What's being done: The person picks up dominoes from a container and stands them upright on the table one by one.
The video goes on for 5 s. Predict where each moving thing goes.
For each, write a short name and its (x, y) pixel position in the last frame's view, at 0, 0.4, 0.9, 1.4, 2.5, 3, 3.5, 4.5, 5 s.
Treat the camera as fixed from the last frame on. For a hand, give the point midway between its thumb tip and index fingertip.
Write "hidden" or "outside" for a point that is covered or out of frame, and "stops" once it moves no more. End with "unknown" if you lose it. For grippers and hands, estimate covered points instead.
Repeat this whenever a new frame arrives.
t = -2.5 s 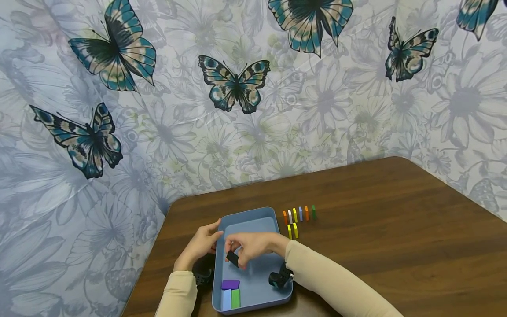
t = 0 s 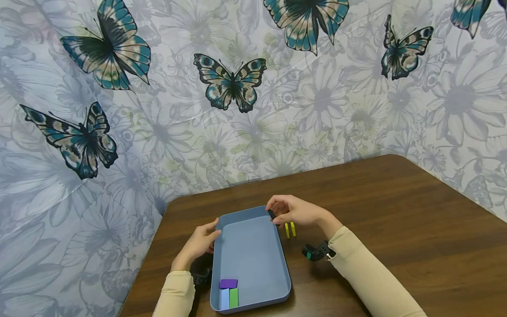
black domino: (272, 214) (284, 209) (295, 213) (298, 221) (298, 229) stops
right hand: (269, 218) (283, 213) (295, 217) (300, 225) (299, 231) (300, 223) (272, 223) (229, 264) (225, 277)

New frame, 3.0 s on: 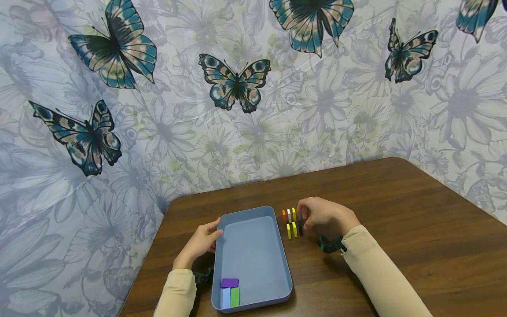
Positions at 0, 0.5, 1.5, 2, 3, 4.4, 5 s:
right hand: (303, 224) (275, 224) (231, 263) (226, 276) (230, 285) stops

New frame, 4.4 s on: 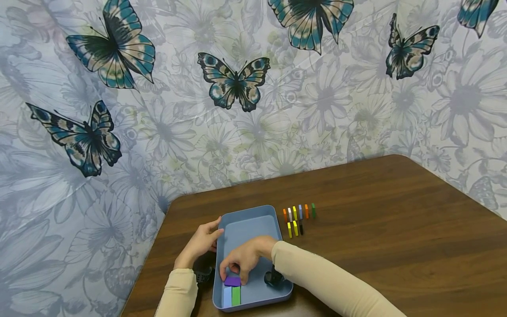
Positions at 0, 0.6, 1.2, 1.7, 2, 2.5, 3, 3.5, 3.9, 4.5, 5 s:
purple domino: (232, 282) (234, 280) (230, 267) (234, 254) (235, 252) (238, 250) (242, 241) (255, 229) (267, 220) (279, 213) (290, 210)
right hand: (233, 287) (234, 285) (230, 272) (233, 259) (234, 257) (235, 257) (237, 249) (249, 235) (263, 226) (275, 216) (287, 213)

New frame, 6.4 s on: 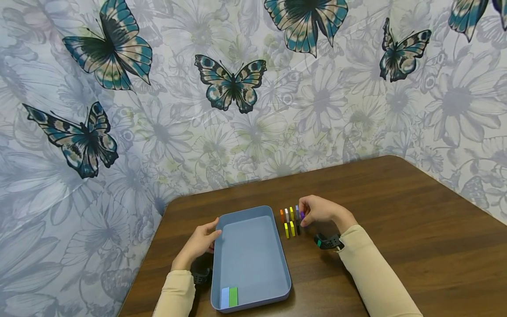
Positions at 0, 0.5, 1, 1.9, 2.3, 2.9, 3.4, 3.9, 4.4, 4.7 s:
purple domino: (302, 215) (303, 218) (303, 221) (304, 225) stops
right hand: (303, 222) (304, 224) (303, 228) (307, 229) (305, 216) (255, 236) (234, 273) (236, 286) (234, 292) (237, 293)

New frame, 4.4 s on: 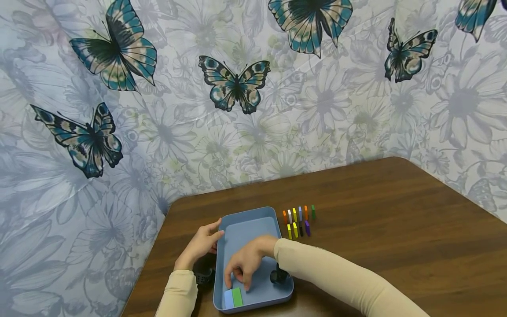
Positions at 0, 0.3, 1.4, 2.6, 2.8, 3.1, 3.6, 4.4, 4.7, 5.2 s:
light green domino: (237, 298) (240, 297) (241, 298) (243, 287) (245, 282) (245, 276) (247, 261) (266, 235) (275, 228) (294, 215)
right hand: (237, 293) (240, 294) (246, 295) (244, 283) (244, 280) (245, 273) (247, 260) (265, 233) (275, 226) (294, 214)

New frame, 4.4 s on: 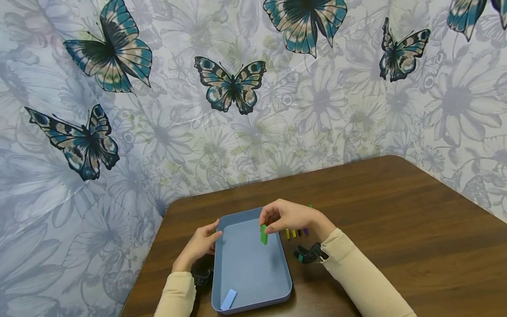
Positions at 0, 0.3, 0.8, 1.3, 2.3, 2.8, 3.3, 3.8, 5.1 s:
light green domino: (264, 234) (273, 227) (291, 215) (306, 214) (311, 223) stops
right hand: (263, 233) (272, 226) (291, 214) (304, 212) (311, 221) (311, 224) (310, 225) (310, 220) (225, 265)

